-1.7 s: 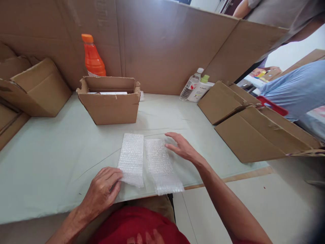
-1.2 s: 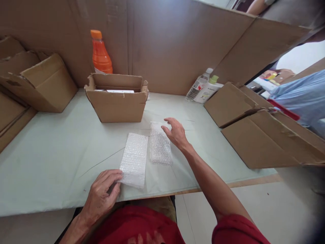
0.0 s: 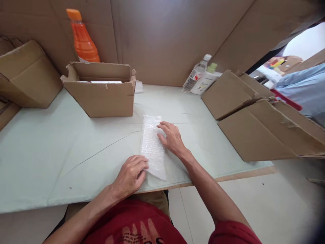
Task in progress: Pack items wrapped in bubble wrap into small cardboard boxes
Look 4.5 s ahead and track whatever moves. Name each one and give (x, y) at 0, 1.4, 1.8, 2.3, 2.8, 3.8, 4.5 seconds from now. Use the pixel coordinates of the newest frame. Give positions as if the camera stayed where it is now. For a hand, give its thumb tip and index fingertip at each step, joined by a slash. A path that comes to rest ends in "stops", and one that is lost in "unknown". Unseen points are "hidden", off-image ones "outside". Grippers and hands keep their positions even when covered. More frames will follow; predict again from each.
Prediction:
bubble wrap sheet: (153, 150) (153, 141) (152, 142) (149, 146) (146, 157) (127, 158) (128, 160)
bubble wrap sheet: (152, 119) (152, 119) (149, 125) (143, 128) (143, 144) hidden hidden
left hand: (143, 168)/(149, 169) (143, 146)/(148, 142) (145, 164)/(153, 148) (140, 153)/(143, 141) (140, 162)/(146, 151) (127, 168)/(125, 155) (123, 169)/(123, 152)
right hand: (158, 134)/(155, 128) (160, 160)/(155, 156) (160, 154)/(156, 155) (161, 162)/(153, 158) (156, 163)/(149, 157) (133, 170)/(130, 162) (131, 155)/(132, 149)

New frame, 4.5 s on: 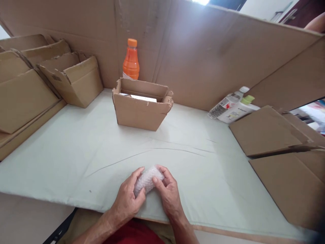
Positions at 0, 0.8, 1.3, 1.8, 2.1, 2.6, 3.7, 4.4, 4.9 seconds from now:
bubble wrap sheet: (148, 180) (146, 187) (149, 189) (141, 188) (142, 191) (226, 129) (166, 129) (162, 119) (162, 119)
cardboard box with white carton: (141, 106) (141, 106) (141, 106) (146, 108) (144, 124) (139, 125) (140, 126) (138, 125) (136, 127)
left hand: (140, 187)/(143, 169) (134, 188)/(131, 167) (136, 184)/(140, 162) (133, 106)/(141, 104) (128, 128)/(136, 130) (117, 136)/(104, 115) (120, 139)/(112, 123) (120, 137)/(116, 130) (117, 162)/(103, 141)
right hand: (153, 176)/(153, 168) (151, 195)/(158, 173) (152, 192)/(152, 182) (149, 186)/(148, 178) (151, 190)/(151, 181) (235, 128)/(238, 120) (163, 125)/(169, 129) (159, 142)/(160, 139) (150, 132)/(154, 124)

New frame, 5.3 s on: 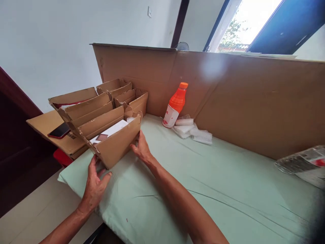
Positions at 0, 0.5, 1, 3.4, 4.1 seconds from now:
cardboard box with white carton: (113, 139) (103, 132) (104, 129) stops
left hand: (111, 169)/(97, 153) (105, 157)/(94, 145) (106, 159)/(94, 147) (190, 201)/(196, 188) (177, 180)/(177, 160)
right hand: (131, 145)/(137, 128) (120, 152)/(120, 138) (117, 151)/(118, 140) unknown

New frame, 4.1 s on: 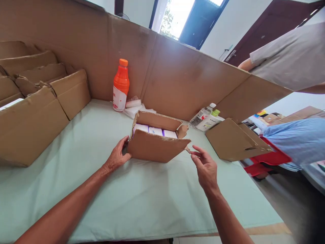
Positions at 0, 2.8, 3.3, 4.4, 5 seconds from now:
cardboard box with purple-white packs: (157, 140) (154, 146) (159, 132) stops
bubble wrap strip: hidden (178, 138) (178, 138) (217, 154) (155, 174)
left hand: (129, 154)/(129, 137) (116, 151)/(115, 148) (135, 144)/(129, 139) (163, 182)/(152, 167) (135, 180)/(130, 168)
right hand: (193, 153)/(194, 147) (163, 172)/(163, 156) (161, 152)/(163, 140) (228, 159)/(224, 160) (190, 182)/(186, 176)

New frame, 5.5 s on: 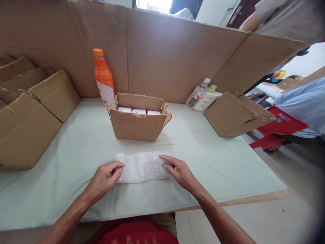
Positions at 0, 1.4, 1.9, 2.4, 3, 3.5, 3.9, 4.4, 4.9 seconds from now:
cardboard box with purple-white packs: (139, 120) (139, 120) (139, 120) (142, 119) (79, 113) (72, 93) (69, 92) (72, 96) (72, 96)
bubble wrap strip: (142, 167) (142, 111) (144, 113) (70, 85) stops
right hand: (165, 164)/(158, 157) (165, 104)/(163, 108) (160, 105)/(154, 109) (158, 133)/(160, 127) (101, 130)/(103, 112) (88, 116)/(93, 109) (86, 118)/(91, 111) (99, 164)/(100, 149) (134, 193)/(130, 187)

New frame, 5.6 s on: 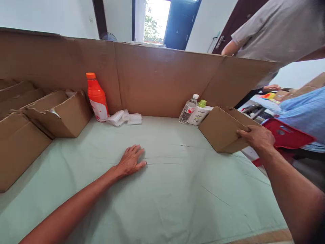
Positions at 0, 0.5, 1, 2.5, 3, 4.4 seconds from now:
cardboard box with white carton: (226, 129) (202, 139) (115, 160) (119, 143) (113, 142) (109, 143)
folded bubble wrap piece: (134, 119) (134, 119) (134, 119) (134, 119) (136, 119) (162, 139)
right hand: (237, 130)/(242, 131) (211, 142)/(210, 144) (164, 157)/(160, 146) (146, 123)/(144, 124) (140, 119)/(143, 117) (172, 135)/(168, 134)

